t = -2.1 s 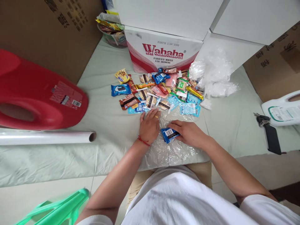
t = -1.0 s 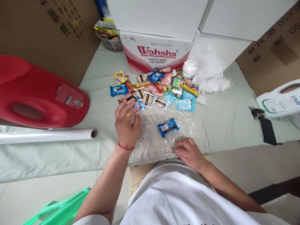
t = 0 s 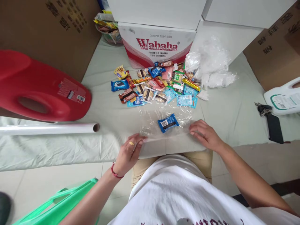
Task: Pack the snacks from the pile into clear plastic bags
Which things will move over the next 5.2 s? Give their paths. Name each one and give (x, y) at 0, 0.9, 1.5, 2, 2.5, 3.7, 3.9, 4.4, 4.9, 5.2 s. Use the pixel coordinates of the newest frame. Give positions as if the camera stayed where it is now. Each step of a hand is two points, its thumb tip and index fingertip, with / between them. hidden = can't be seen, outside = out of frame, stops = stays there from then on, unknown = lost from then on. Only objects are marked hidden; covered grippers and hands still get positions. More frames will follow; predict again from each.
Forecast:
blue snack packet: (168, 123) (168, 120) (167, 121) (164, 121) (166, 119) (168, 120) (163, 119) stops
clear plastic wrap: (167, 127) (172, 115) (171, 115) (168, 116) (177, 113) (179, 115) (173, 114) (171, 117) (167, 119) (173, 122)
left hand: (141, 142)/(145, 141) (170, 135)/(176, 132) (171, 135)/(165, 128) (142, 125)/(142, 127) (164, 122)/(162, 112) (167, 104)/(171, 102) (159, 96)/(162, 96) (166, 123)/(151, 111) (139, 111)/(138, 114) (154, 126)/(159, 125)
right hand: (193, 133)/(189, 134) (181, 113)/(182, 115) (188, 116)/(183, 114) (170, 129)/(165, 121) (165, 129)/(160, 120) (166, 125)/(161, 120) stops

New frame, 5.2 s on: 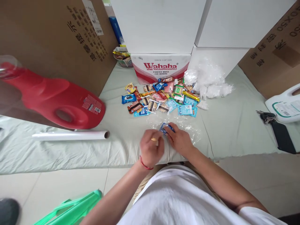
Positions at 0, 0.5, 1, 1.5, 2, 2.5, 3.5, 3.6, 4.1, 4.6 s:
blue snack packet: (166, 129) (171, 131) (169, 131) (170, 130) (168, 129) (166, 128) (165, 130) (168, 130) (170, 135) (168, 137)
clear plastic wrap: (173, 129) (178, 133) (177, 131) (175, 132) (162, 124) (163, 126) (165, 130) (172, 130) (172, 138) (168, 134)
left hand: (157, 133)/(161, 132) (169, 131)/(170, 127) (169, 132)/(172, 128) (171, 133)/(174, 128) (160, 136)/(163, 139) (155, 106)/(151, 102) (157, 125)/(158, 125) (164, 128)/(168, 128) (167, 136)/(171, 130) (165, 141)/(172, 134)
right hand: (167, 134)/(164, 127) (188, 120)/(188, 117) (182, 119)/(185, 120) (174, 117)/(175, 118) (160, 131)/(158, 125) (167, 138)/(157, 135) (165, 143)/(157, 136) (165, 145)/(157, 137) (177, 137)/(180, 141) (173, 131)/(175, 131)

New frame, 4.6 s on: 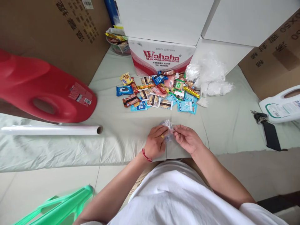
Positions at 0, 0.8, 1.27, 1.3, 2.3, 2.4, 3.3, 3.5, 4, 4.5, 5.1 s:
blue snack packet: (168, 134) (166, 129) (167, 130) (167, 131) (212, 122) (226, 115) hidden hidden hidden hidden (238, 65)
clear plastic wrap: (168, 131) (165, 128) (167, 129) (167, 130) (211, 121) (224, 115) hidden hidden hidden hidden (238, 65)
clear plastic wrap: (203, 102) (203, 102) (203, 102) (203, 102) (203, 102) (203, 102) (203, 102) (203, 102) (202, 102) (189, 116) (190, 125)
left hand: (165, 138)/(173, 131) (160, 129)/(159, 131) (165, 126)/(163, 125) (166, 127)/(163, 126) (202, 147)/(214, 146) (208, 148)/(218, 146) (203, 140)/(202, 140) (202, 142)/(200, 141) (202, 132)/(204, 134) (188, 117)/(184, 117) (190, 128)/(188, 117)
right hand: (174, 129)/(176, 128) (172, 128)/(170, 120) (174, 129)/(172, 120) (175, 129)/(172, 120) (216, 126)/(211, 127) (228, 120)/(225, 121) (236, 67)/(239, 68) (244, 76)/(242, 78) (205, 101)/(204, 101) (197, 116)/(199, 119) (197, 123)/(200, 125)

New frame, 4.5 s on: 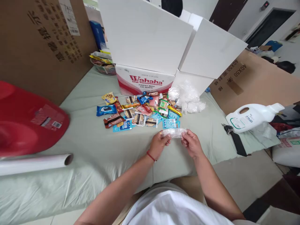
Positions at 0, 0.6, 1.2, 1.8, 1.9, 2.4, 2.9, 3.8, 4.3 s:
clear plastic wrap: (174, 133) (176, 142) (176, 136) (174, 137) (171, 139) (167, 137) (171, 126) (166, 129) (169, 131)
left hand: (173, 135)/(170, 134) (175, 145)/(174, 135) (171, 139)/(170, 140) (169, 132)/(163, 129) (171, 134)/(166, 132) (163, 129)/(162, 134) (169, 133)/(163, 127) (162, 128)/(157, 131) (150, 122)/(145, 124)
right hand: (181, 133)/(183, 136) (182, 140)/(185, 141) (187, 132)/(184, 135) (176, 138)/(179, 140) (173, 140)/(176, 142) (174, 133)/(172, 135) (170, 134)/(172, 135) (169, 134)/(171, 132) (187, 137)/(190, 138)

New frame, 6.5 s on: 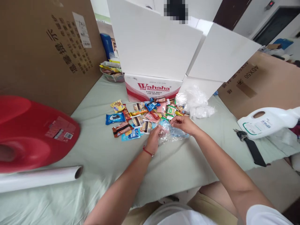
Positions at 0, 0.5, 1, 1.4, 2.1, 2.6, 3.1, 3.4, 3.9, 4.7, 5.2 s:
clear plastic wrap: (172, 132) (169, 133) (175, 137) (175, 146) (180, 159) (179, 162) (168, 181) (165, 182) (164, 171) (165, 160) (183, 160)
left hand: (162, 127)/(164, 131) (165, 129)/(162, 130) (156, 128)/(155, 130) (154, 127)/(152, 129) (187, 146)/(187, 145) (155, 146)/(156, 154) (145, 187)/(152, 178) (132, 191)/(140, 180) (140, 163)/(145, 162) (136, 153)/(136, 155) (160, 151)/(167, 150)
right hand: (170, 127)/(171, 126) (170, 127)/(169, 117) (179, 143)/(178, 143) (188, 170)/(185, 169) (190, 185)/(185, 182) (210, 171)/(204, 168) (180, 155)/(180, 156) (181, 155)/(181, 154) (178, 149)/(176, 146) (183, 137)/(182, 135) unknown

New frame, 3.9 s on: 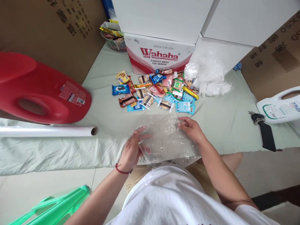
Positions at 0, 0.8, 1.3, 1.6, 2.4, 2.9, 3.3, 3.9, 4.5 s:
clear plastic wrap: (164, 139) (166, 131) (180, 128) (176, 125) (170, 120) (172, 122) (172, 125) (165, 137) (172, 132)
left hand: (141, 128)/(147, 130) (139, 121)/(139, 123) (158, 118)/(165, 118) (194, 131)/(176, 108) (148, 110)/(147, 113) (149, 111)/(148, 114) (149, 109)/(147, 111) (141, 111)/(136, 102) (167, 120)/(168, 114)
right hand: (179, 122)/(179, 120) (186, 112)/(186, 110) unknown

